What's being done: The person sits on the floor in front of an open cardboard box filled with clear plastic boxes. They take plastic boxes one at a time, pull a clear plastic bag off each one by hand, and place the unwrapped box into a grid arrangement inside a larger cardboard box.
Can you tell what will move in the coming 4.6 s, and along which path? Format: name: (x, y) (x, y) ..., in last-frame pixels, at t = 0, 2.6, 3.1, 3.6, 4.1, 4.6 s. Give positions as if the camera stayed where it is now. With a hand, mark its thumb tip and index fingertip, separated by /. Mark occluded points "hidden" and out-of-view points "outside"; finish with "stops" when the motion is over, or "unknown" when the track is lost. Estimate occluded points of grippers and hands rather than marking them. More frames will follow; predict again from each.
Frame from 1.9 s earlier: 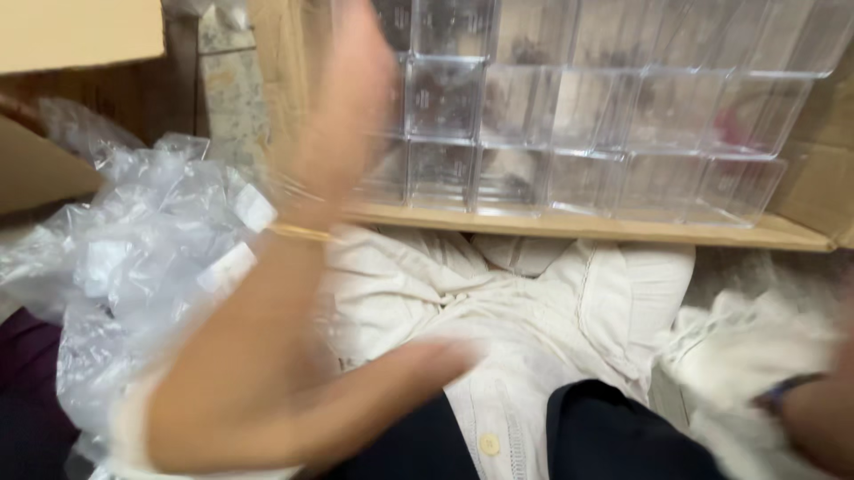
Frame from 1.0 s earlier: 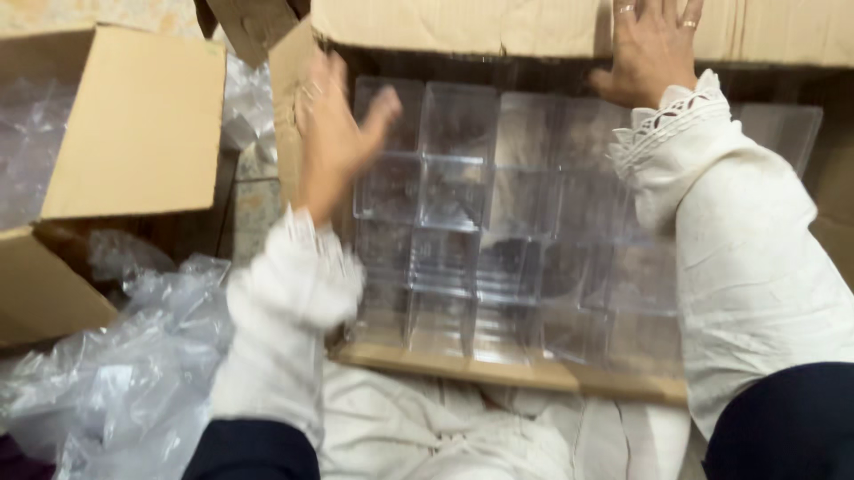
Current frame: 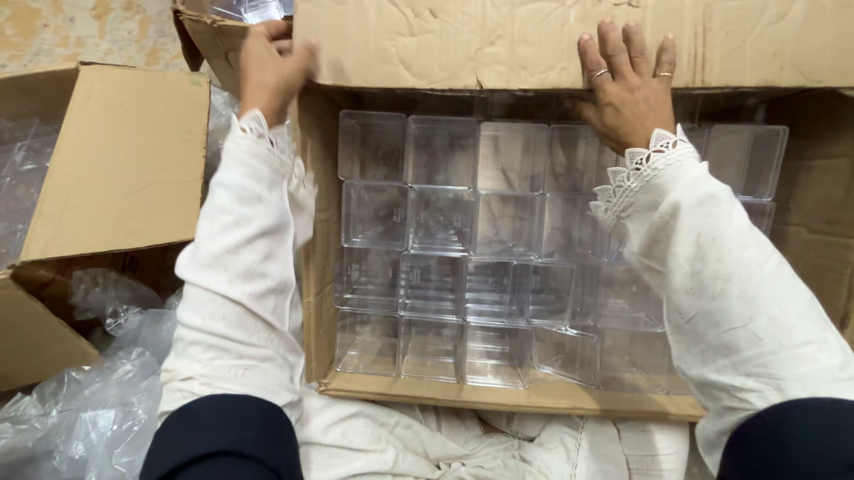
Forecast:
large cardboard box of clear containers: (567, 240) (354, 311) stops
worn cardboard carton: (220, 33) outside (189, 111) stops
left hand: (314, 31)/(304, 22) outside (387, 92)/(366, 53) outside/(416, 466) outside outside
right hand: (596, 87)/(592, 38) (638, 3)/outside (627, 95)/(650, 60) (448, 442)/(438, 419) (444, 471)/(422, 463) (451, 461)/(424, 446)

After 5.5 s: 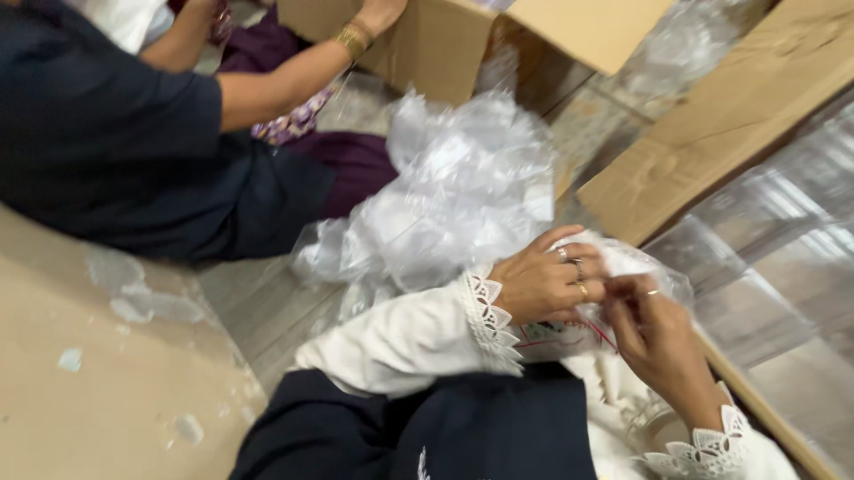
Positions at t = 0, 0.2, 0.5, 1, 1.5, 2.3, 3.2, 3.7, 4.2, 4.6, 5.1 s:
printed milk bags packet: (594, 300) (600, 312) (601, 325) (497, 313) (328, 312) stops
large packet of plastic bags: hidden hidden hidden hidden outside outside (345, 74) (607, 277) (588, 297) (586, 313) (581, 310)
left hand: (568, 330)/(591, 292) (562, 298)/(532, 240) (536, 278)/(499, 261) (384, 292)/(356, 263) (314, 205)/(290, 184) (401, 82)/(396, 83) (383, 110)/(365, 107) (558, 254)/(573, 224) (561, 263)/(559, 247) (556, 269)/(550, 255) (564, 270)/(555, 250)
right hand: (614, 314)/(612, 300) (622, 351)/(619, 343) (593, 337)/(597, 318) (525, 352)/(509, 302) (534, 361)/(527, 329) (570, 367)/(569, 337) (579, 357)/(579, 336) (641, 346)/(675, 308) (662, 297)/(690, 273) (669, 305)/(660, 296) (653, 292)/(664, 285)

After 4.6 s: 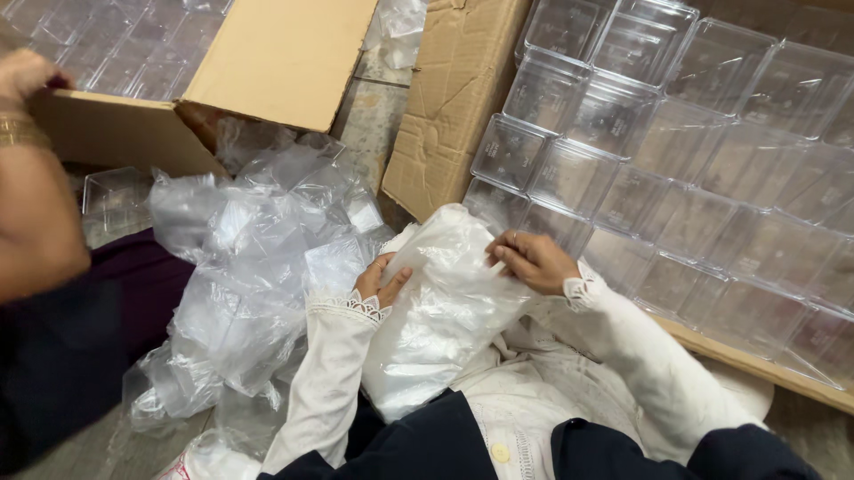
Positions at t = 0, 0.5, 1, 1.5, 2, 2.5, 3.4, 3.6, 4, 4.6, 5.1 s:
large packet of plastic bags: (438, 309) (435, 308) (421, 301) (447, 293) (448, 295) (417, 298) (356, 297) stops
bunch of clear plastic bags: hidden hidden hidden (499, 271) (515, 284) (508, 276) (585, 278) (591, 284) (609, 263) (590, 265) (588, 268)
left hand: (407, 271)/(399, 258) (412, 270)/(399, 253) (497, 301)/(478, 232) (494, 307)/(465, 239) (497, 306)/(460, 246) (490, 280)/(497, 263) (589, 251)/(586, 251) (569, 252)/(550, 265) (592, 236)/(590, 237) (565, 229)/(567, 244) (565, 236)/(566, 246)
right hand: (499, 259)/(490, 254) (487, 250)/(491, 239) (485, 267)/(499, 252) (524, 270)/(525, 275) (557, 278)/(541, 285) (551, 274)/(538, 272) (629, 268)/(611, 257) (653, 266)/(636, 260) (642, 257)/(626, 266) (656, 270)/(632, 261) (666, 261)/(632, 274)

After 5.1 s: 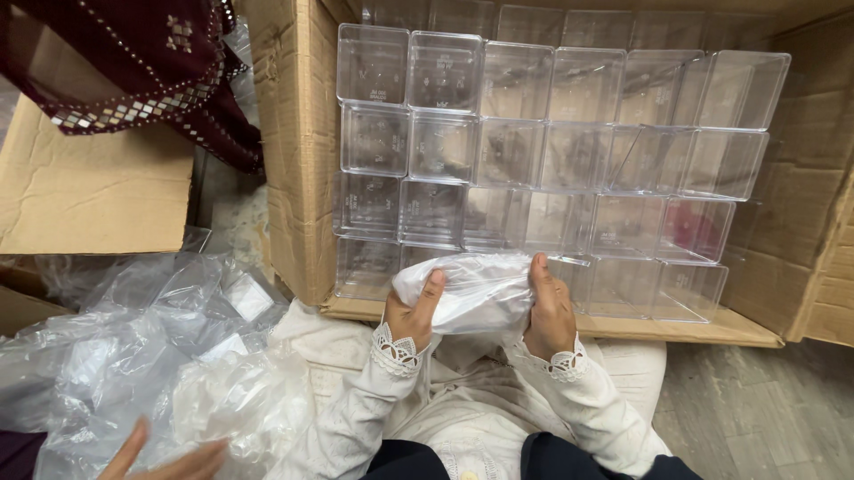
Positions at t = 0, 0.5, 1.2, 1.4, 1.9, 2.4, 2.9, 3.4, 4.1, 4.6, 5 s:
bunch of clear plastic bags: (474, 293) (479, 287) (435, 323) (436, 304) (446, 327) (439, 309) (432, 300) (426, 305) (415, 317) (353, 176) (379, 148)
single clear plastic bag: hidden hidden hidden hidden hidden hidden hidden (446, 275) (441, 292) (400, 178) (421, 68)
left hand: (439, 274)/(447, 280) (384, 309)/(443, 353) (419, 258)/(420, 255) (410, 261)/(414, 253) (442, 280)/(433, 281) (435, 277)/(423, 265) (432, 259)/(428, 246) (428, 243)/(428, 236) (407, 262)/(413, 265) (348, 94)/(355, 81) (355, 48)/(353, 46)
right hand: (540, 263)/(517, 282) (487, 323)/(468, 295) (466, 413)/(432, 394) (459, 428)/(428, 360) (474, 288)/(474, 277) (464, 250)/(469, 247) (472, 240)/(470, 236) (477, 220)/(465, 231) (474, 241)/(472, 255) (448, 127)/(459, 123) (412, 39)/(421, 42)

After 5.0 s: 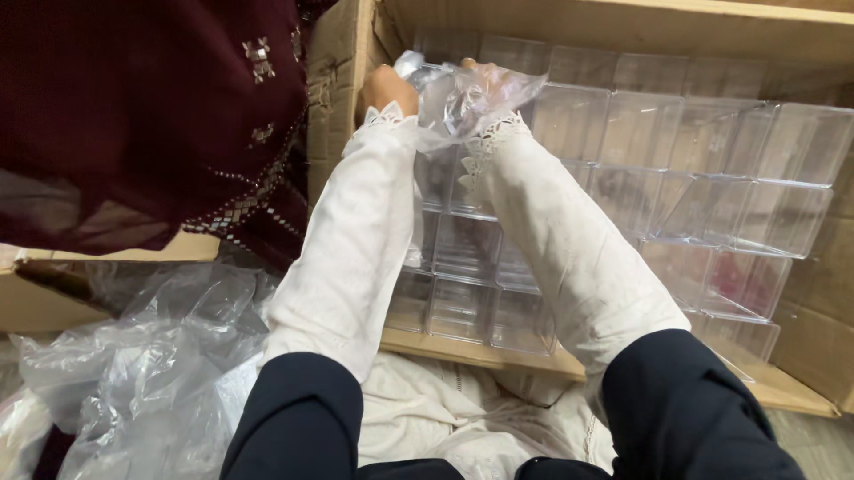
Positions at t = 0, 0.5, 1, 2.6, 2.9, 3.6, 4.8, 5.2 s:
bunch of clear plastic bags: (414, 173) (400, 207) (328, 479) outside (218, 439) (381, 297) (437, 345) (442, 367)
single clear plastic bag: (464, 104) (443, 128) (346, 424) (230, 423) (241, 419) stops
clear plastic box: (430, 100) (424, 114) (346, 430) (231, 416) (241, 414) stops
clear plastic box: hidden hidden (457, 311) (457, 311) (457, 311) (447, 307) (470, 304) (471, 328)
clear plastic lid: hidden hidden (496, 90) hidden (489, 111) hidden (507, 305) (503, 329)
left hand: (397, 77)/(396, 75) (367, 90)/(361, 72) (306, 405)/(299, 387) (208, 441)/(181, 451) (246, 386)/(224, 378) (383, 296)/(378, 274) (466, 326)/(448, 273) (481, 357)/(474, 286)
right hand: (455, 72)/(464, 75) (477, 79)/(469, 91) (389, 384)/(391, 388) unknown

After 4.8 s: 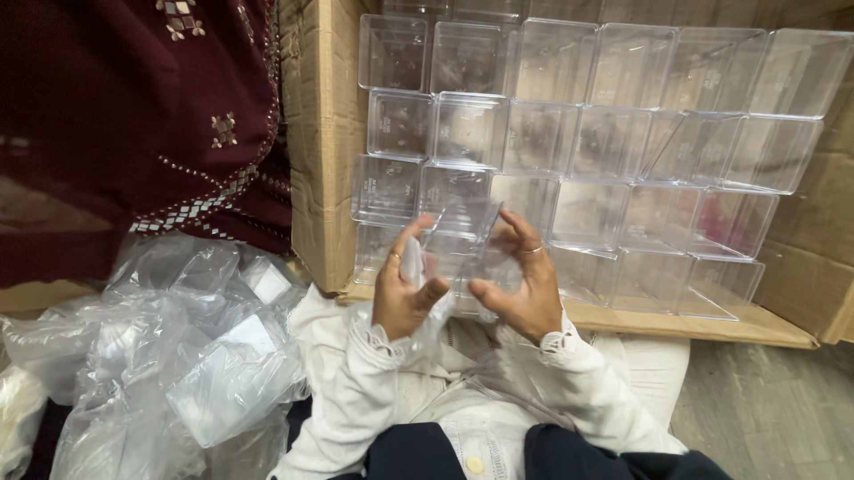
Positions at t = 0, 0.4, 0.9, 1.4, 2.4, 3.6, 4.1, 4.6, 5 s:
bunch of clear plastic bags: (420, 300) (425, 319) (424, 335) (425, 337) (410, 335) (415, 366) (421, 373) (418, 354) (474, 380)
clear plastic box: (451, 260) (453, 283) (452, 300) (449, 305) (447, 283) (444, 332) (449, 341) (487, 374) (495, 374)
clear plastic lid: (488, 260) (485, 283) (484, 300) (484, 306) (512, 294) (482, 335) (491, 339) (580, 241) (566, 262)
left hand: (446, 278)/(428, 231) (460, 306)/(454, 241) (453, 330)/(448, 258) (451, 338)/(446, 261) (425, 326)/(407, 239) (432, 324)/(446, 288) (459, 383)/(448, 307) (439, 360)/(430, 336) (465, 381)/(479, 368)
right hand: (467, 290)/(499, 214) (474, 310)/(496, 232) (478, 336)/(493, 257) (479, 342)/(493, 271) (490, 348)/(502, 267) (471, 397)/(471, 305) (478, 406)/(484, 330) (541, 269)/(601, 243) (552, 291)/(618, 258)

